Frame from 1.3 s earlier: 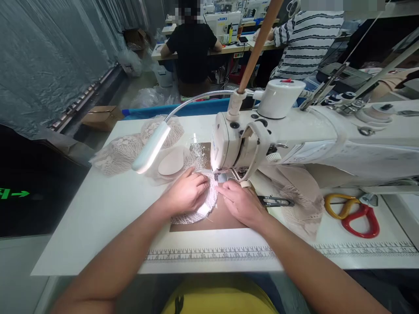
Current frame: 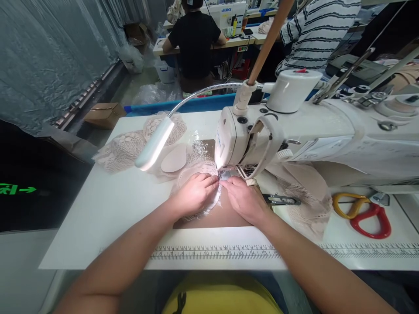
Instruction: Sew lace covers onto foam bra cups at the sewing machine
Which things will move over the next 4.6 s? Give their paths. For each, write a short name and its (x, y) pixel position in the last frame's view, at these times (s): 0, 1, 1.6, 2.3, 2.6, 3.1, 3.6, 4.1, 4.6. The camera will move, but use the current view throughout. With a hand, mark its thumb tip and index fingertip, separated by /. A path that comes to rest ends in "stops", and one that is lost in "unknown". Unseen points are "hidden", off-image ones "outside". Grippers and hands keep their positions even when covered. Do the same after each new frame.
pink foam bra cup with lace cover: (198, 190) (200, 183) (200, 180) stops
left hand: (214, 192)/(221, 184) (213, 189)/(218, 178) (205, 185)/(199, 193) (211, 195)/(221, 188) (211, 197)/(221, 188) (214, 194)/(220, 184) (209, 201)/(216, 194) (212, 203)/(218, 200) (212, 203)/(216, 200)
right hand: (230, 187)/(220, 184) (232, 188)/(220, 185) (228, 194)/(216, 194) (231, 193)/(218, 192) (235, 195)/(222, 192) (236, 190)/(222, 184) (231, 200)/(219, 200) (229, 205)/(218, 205) (231, 208)/(217, 207)

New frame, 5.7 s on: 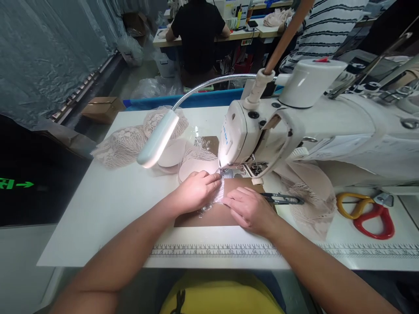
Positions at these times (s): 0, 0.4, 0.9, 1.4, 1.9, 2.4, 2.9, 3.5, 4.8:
pink foam bra cup with lace cover: (201, 174) (201, 173) (201, 170) (199, 167) (197, 162) (196, 161) (198, 190) (196, 187) (197, 183)
left hand: (216, 191)/(222, 183) (214, 189)/(221, 181) (216, 190)/(221, 182) (215, 188)/(222, 183) (212, 184)/(222, 178) (211, 181)/(220, 173) (215, 194)/(209, 192) (219, 195)/(222, 185) (214, 187)/(200, 196)
right hand: (233, 204)/(223, 205) (234, 203)/(223, 203) (235, 198)/(223, 198) (235, 190)/(223, 189) (235, 186)/(223, 180) (236, 187)/(222, 180) (235, 188)/(222, 182) (235, 191)/(223, 187) (225, 189)/(221, 189)

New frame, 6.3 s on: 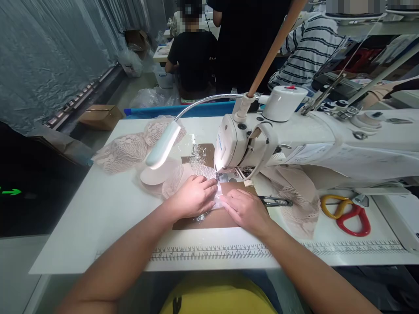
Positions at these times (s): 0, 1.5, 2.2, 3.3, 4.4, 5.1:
pink foam bra cup with lace cover: (193, 185) (189, 175) (196, 207) (201, 230) (203, 236) (203, 238)
black thread snips: (275, 201) (275, 201) (262, 201) (226, 200) stops
left hand: (216, 202)/(218, 187) (206, 185)/(210, 176) (205, 228)/(214, 222) (206, 202)/(208, 203) (207, 206)/(205, 205) (210, 207)/(206, 208)
right hand: (225, 201)/(221, 201) (222, 197)/(217, 190) (267, 205)/(256, 193) (220, 203)/(210, 193) (212, 203)/(209, 196) (213, 204)/(211, 203)

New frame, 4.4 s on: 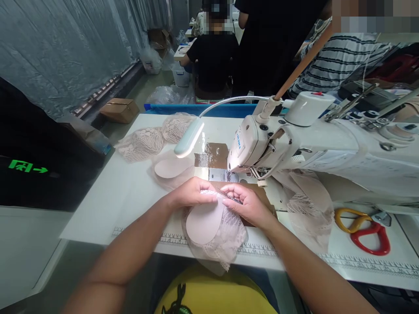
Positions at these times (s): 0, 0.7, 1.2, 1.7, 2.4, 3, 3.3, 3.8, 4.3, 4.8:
pink foam bra cup with lace cover: (211, 228) (212, 229) (212, 232) (216, 231) (217, 231) (218, 232) (219, 228) (220, 227) (223, 226) (217, 227)
left hand: (219, 200)/(215, 200) (221, 202)/(216, 203) (223, 206)/(205, 202) (221, 202)/(213, 206) (222, 203)/(219, 205) (223, 202)/(214, 207) (216, 200)/(212, 201) (210, 192)/(211, 189) (205, 204)/(201, 205) (217, 195)/(204, 199)
right hand: (223, 199)/(220, 192) (224, 199)/(221, 199) (220, 199)/(219, 200) (225, 200)/(222, 197) (227, 202)/(224, 198) (224, 198)/(222, 199) (227, 197)/(226, 196) (224, 198)/(230, 203) (230, 198)/(233, 202) (231, 202)/(229, 203)

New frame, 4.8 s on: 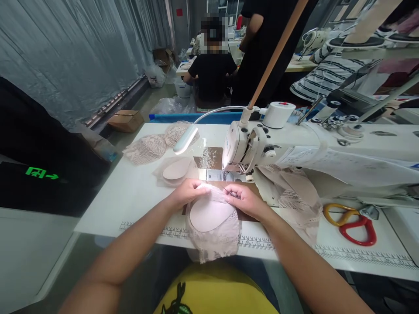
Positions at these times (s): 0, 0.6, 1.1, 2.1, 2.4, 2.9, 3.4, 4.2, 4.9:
pink foam bra cup with lace cover: (212, 219) (213, 216) (216, 213) (214, 207) (207, 196) (204, 195) (203, 190) (205, 187) (206, 183)
left hand: (212, 190)/(201, 195) (214, 188)/(211, 191) (216, 184)/(213, 187) (221, 190)/(225, 181) (218, 186)/(225, 178) (224, 193)/(225, 183) (218, 188)/(227, 185) (217, 187)/(225, 182) (218, 186)/(225, 181)
right hand: (225, 197)/(224, 198) (226, 193)/(224, 191) (232, 193)/(232, 194) (233, 193)/(226, 185) (235, 192)/(225, 184) (235, 195)/(224, 187) (231, 196)/(223, 187) (234, 194)/(223, 185) (235, 193)/(225, 184)

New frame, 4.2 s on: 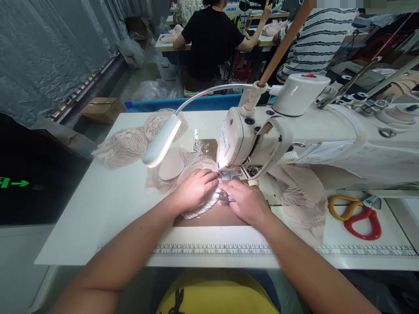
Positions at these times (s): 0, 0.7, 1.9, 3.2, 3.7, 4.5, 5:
pink foam bra cup with lace cover: (198, 189) (198, 185) (198, 184) (215, 230) (217, 228) (215, 233) (215, 234)
black thread snips: (225, 197) (226, 195) (228, 191) (235, 194) (234, 194) (222, 204) (222, 204)
left hand: (212, 190)/(220, 183) (213, 188)/(220, 180) (208, 186)/(210, 180) (199, 202)/(199, 203) (197, 201)/(196, 203) (208, 202)/(210, 205) (209, 202)/(210, 206)
right hand: (231, 195)/(219, 185) (233, 194)/(220, 183) (231, 191)/(219, 183) (225, 195)/(220, 183) (226, 194)/(221, 182) (219, 204)/(211, 190) (219, 204)/(211, 190)

